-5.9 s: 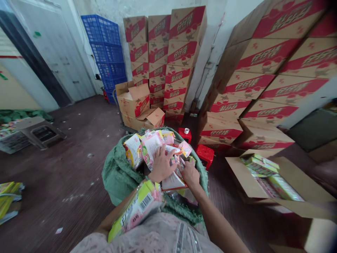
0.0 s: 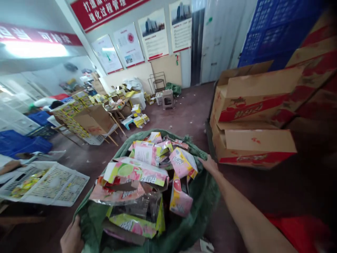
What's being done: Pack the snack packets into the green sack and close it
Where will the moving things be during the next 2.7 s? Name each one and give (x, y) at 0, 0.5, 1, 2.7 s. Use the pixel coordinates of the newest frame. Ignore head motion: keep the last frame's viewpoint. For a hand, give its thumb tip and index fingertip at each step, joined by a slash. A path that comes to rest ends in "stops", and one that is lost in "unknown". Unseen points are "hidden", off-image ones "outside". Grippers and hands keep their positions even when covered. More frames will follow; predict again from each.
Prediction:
green woven sack: (150, 193) (160, 184) (170, 185) (157, 161)

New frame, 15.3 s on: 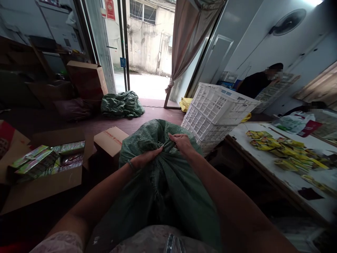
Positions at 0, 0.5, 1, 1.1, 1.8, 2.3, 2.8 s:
green woven sack: (161, 176) (162, 162) (156, 154) (158, 154) (161, 174) (160, 171) (167, 176)
left hand: (165, 146)/(172, 154) (163, 174)/(164, 174) (155, 174)/(161, 174) (154, 173)/(161, 174) (160, 174)/(160, 177) (167, 164)/(169, 164) (169, 187)/(171, 187)
right hand: (170, 131)/(170, 140) (154, 193)/(155, 189) unknown

